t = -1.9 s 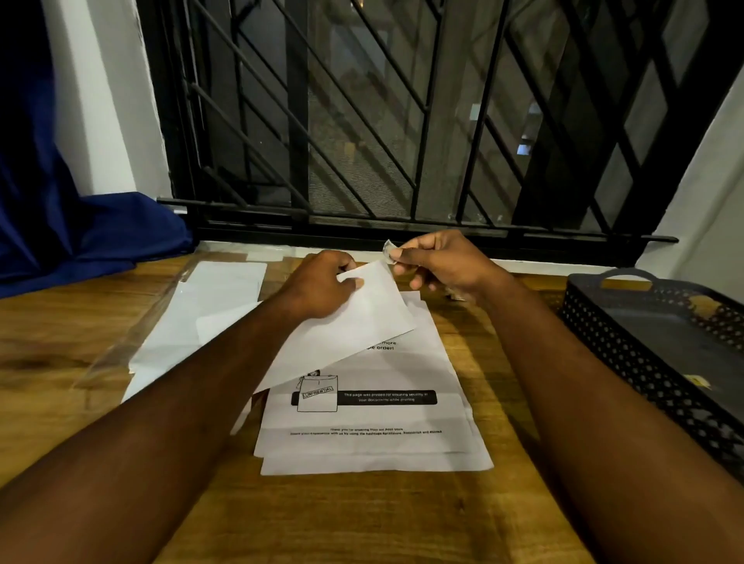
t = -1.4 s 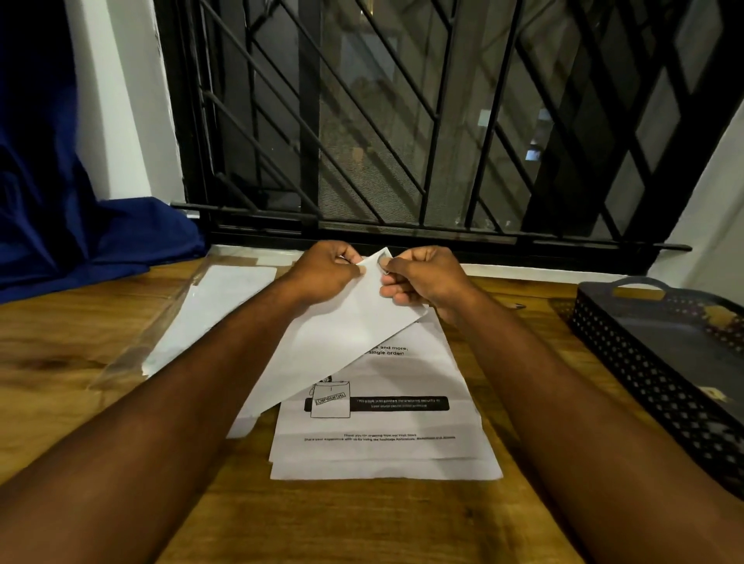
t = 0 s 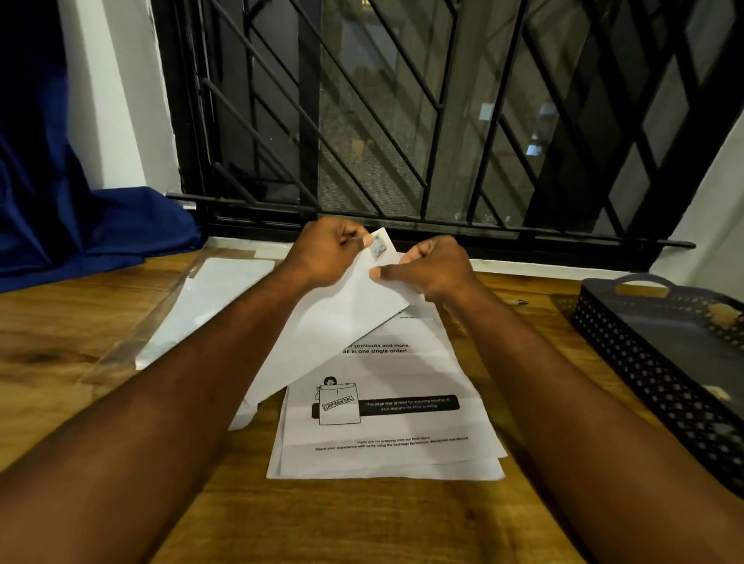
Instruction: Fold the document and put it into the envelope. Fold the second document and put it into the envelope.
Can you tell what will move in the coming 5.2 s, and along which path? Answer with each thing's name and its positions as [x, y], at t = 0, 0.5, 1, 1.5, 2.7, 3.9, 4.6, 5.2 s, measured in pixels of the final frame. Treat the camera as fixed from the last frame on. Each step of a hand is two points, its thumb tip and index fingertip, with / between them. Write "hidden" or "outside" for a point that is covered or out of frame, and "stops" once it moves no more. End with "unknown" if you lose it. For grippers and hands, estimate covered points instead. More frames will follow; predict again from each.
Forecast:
white envelope: [320, 326] [313, 313] [309, 313] [310, 314] [358, 254] [469, 236] outside [706, 371]
small postage stamp: [379, 247] [384, 264] [386, 268] [389, 270] [430, 266] hidden hidden hidden
left hand: [368, 236]/[372, 248] [379, 251]/[381, 259] [381, 259]/[386, 265] [380, 265]/[382, 275] [305, 238]/[294, 231] [448, 248]/[452, 249] [700, 308]/[678, 326] [701, 326]/[682, 348]
right hand: [370, 268]/[401, 273] [386, 251]/[392, 254] [383, 287]/[384, 276] [385, 284]/[391, 284] [429, 276]/[424, 261] [504, 227]/[502, 238] outside outside

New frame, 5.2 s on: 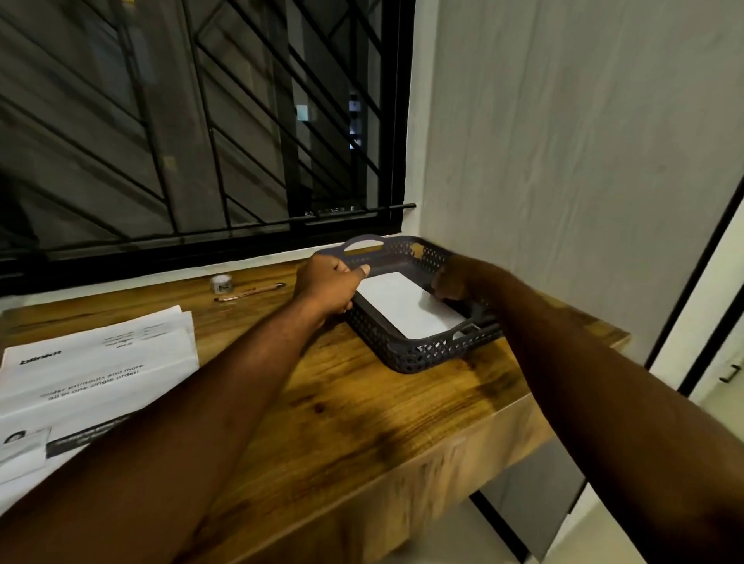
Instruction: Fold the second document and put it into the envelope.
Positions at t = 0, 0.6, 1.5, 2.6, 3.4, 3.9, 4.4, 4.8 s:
printed document with black banner: [87, 390] [87, 390] [83, 403] [86, 372] [71, 389] [82, 383] [86, 384] [61, 376]
left hand: [365, 266]/[353, 286] [254, 242]/[237, 263] [96, 347]/[82, 309] [46, 338]/[54, 325] [86, 344]/[73, 357] [88, 356]/[75, 351] [97, 358]/[100, 328] [91, 342]/[81, 320]
right hand: [437, 298]/[442, 288] [271, 248]/[269, 251] [123, 332]/[145, 315] [156, 303]/[145, 297] [100, 352]/[92, 354] [181, 323]/[176, 328] [126, 338]/[147, 322] [126, 347]/[140, 302]

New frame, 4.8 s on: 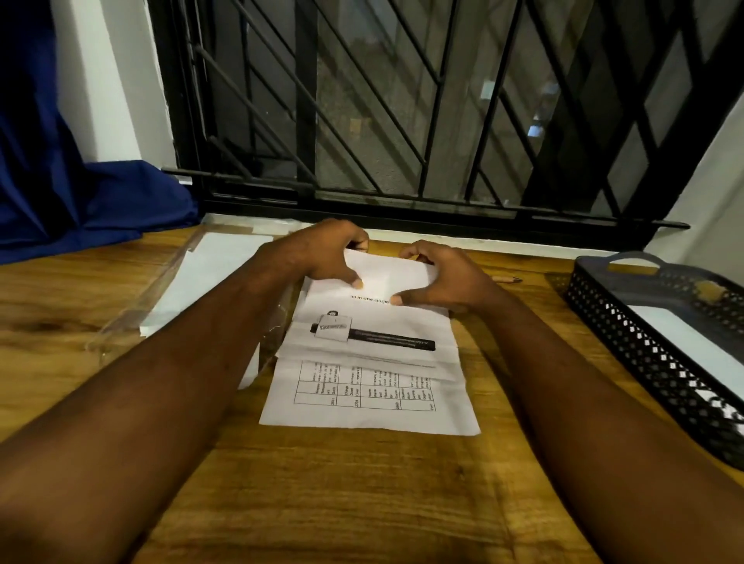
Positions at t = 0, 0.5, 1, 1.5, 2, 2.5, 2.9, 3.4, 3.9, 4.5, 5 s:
printed document with black banner: [374, 315] [379, 299] [359, 293] [380, 295] [381, 287] [386, 279] [369, 281] [382, 281] [381, 280] [390, 281] [390, 281]
left hand: [363, 283]/[362, 261] [342, 283]/[353, 276] [353, 283]/[354, 283] [362, 299]/[355, 280] [359, 300]/[353, 256] [337, 282]/[352, 281] [366, 284]/[369, 272] [356, 281]/[345, 260] [358, 282]/[342, 258] [269, 304]/[272, 283] [215, 363]/[244, 317]
right hand: [390, 298]/[402, 258] [422, 293]/[406, 284] [356, 292]/[356, 279] [412, 307]/[411, 285] [393, 304]/[404, 253] [430, 286]/[426, 282] [368, 293]/[367, 269] [409, 281]/[425, 265] [409, 282]/[424, 277] [317, 297]/[313, 284] [238, 345]/[239, 325]

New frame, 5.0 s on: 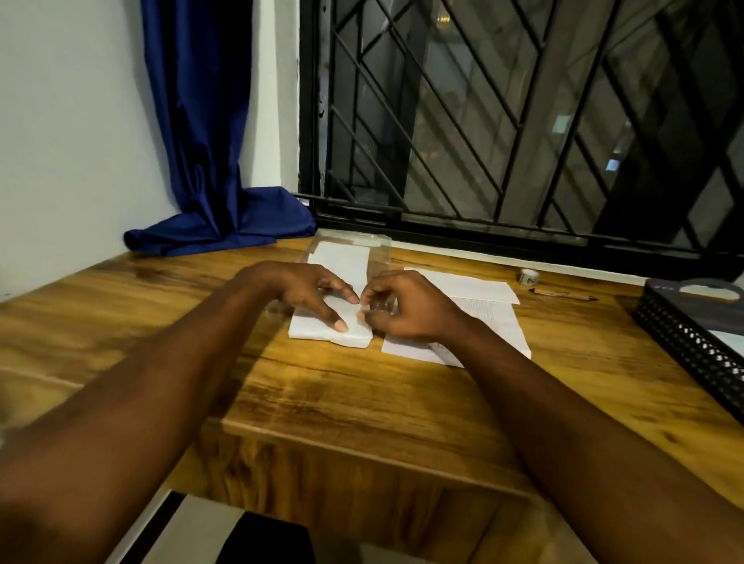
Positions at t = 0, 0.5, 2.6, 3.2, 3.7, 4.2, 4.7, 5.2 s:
printed document with black banner: [463, 286] [463, 286] [463, 286] [463, 286] [449, 271] [458, 268] [504, 254] [520, 281]
white envelope: [336, 297] [323, 300] [437, 264] [410, 303] [406, 308] [410, 306] [402, 297] [393, 293]
left hand: [346, 326]/[361, 300] [340, 311]/[351, 296] [438, 247]/[449, 253] [416, 279]/[415, 284] [442, 283]/[419, 274] [441, 283]/[418, 273] [431, 265]/[403, 269] [419, 256]/[390, 258]
right hand: [362, 315]/[361, 303] [333, 335]/[329, 323] [533, 223]/[519, 221] [497, 259]/[488, 262] [452, 286]/[459, 278] [449, 282]/[465, 277] [500, 248]/[494, 253] [499, 274]/[500, 274]

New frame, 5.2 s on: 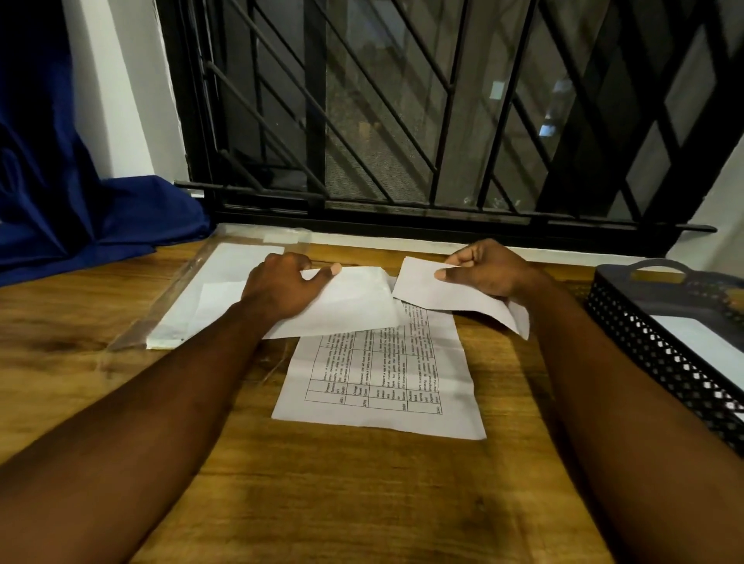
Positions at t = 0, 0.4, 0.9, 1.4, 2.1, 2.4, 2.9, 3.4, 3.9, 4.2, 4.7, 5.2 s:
printed document with black banner: [459, 292] [456, 297] [454, 291] [453, 297] [454, 299] [453, 304] [442, 309] [440, 308] [424, 301] [421, 300] [408, 287] [402, 286]
white envelope: [314, 307] [308, 313] [300, 313] [297, 313] [292, 308] [288, 308] [286, 308] [286, 303] [279, 296] [278, 294] stops
left hand: [337, 262]/[306, 263] [348, 277]/[326, 279] [345, 268]/[346, 278] [347, 262]/[342, 279] [343, 255]/[338, 272] [339, 255]/[338, 268] [343, 253]/[340, 268] [356, 253]/[353, 265] [351, 247]/[347, 256] [351, 245]/[348, 253] [347, 239]/[346, 244] [345, 232]/[339, 240]
right hand: [436, 275]/[438, 273] [432, 279]/[432, 279] [432, 273]/[430, 275] [427, 277]/[426, 275] [426, 277]/[424, 275] [426, 279]/[424, 278] [409, 286]/[407, 290] [403, 273]/[403, 278] [430, 278]/[428, 273] [412, 277]/[411, 272] [422, 263]/[422, 267] [410, 262]/[411, 264]

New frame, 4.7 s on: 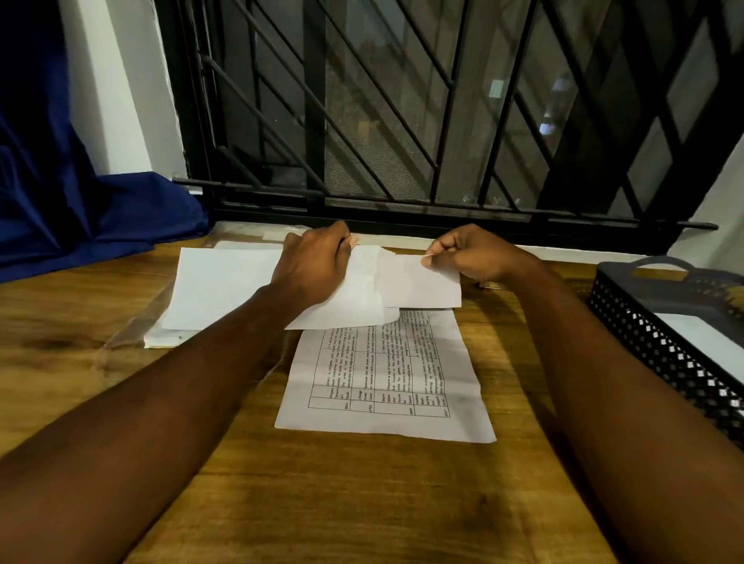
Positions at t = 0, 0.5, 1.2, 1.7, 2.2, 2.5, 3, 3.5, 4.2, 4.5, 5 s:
printed document with black banner: [415, 283] [405, 282] [392, 287] hidden hidden hidden hidden hidden hidden hidden hidden
white envelope: [277, 288] [275, 288] [276, 287] [281, 288] [299, 299] [296, 300] [303, 300] [295, 294] [288, 296] [310, 294] [300, 270]
left hand: [348, 236]/[346, 242] [345, 229]/[339, 237] [348, 230]/[344, 235] [350, 235]/[346, 241] [379, 273]/[350, 252] [380, 286]/[350, 246] [379, 251]/[378, 254] [372, 243]/[372, 244] [357, 242]/[353, 242] [352, 240]/[346, 251] [381, 273]/[379, 247]
right hand: [424, 261]/[423, 265] [411, 260]/[412, 261] [396, 268]/[396, 275] [393, 258]/[396, 257] [402, 263]/[402, 264] [397, 267]/[393, 277] [392, 260]/[389, 272] [384, 276]/[393, 289] [379, 281]/[388, 281] [373, 285]/[363, 264] [383, 257]/[378, 247]

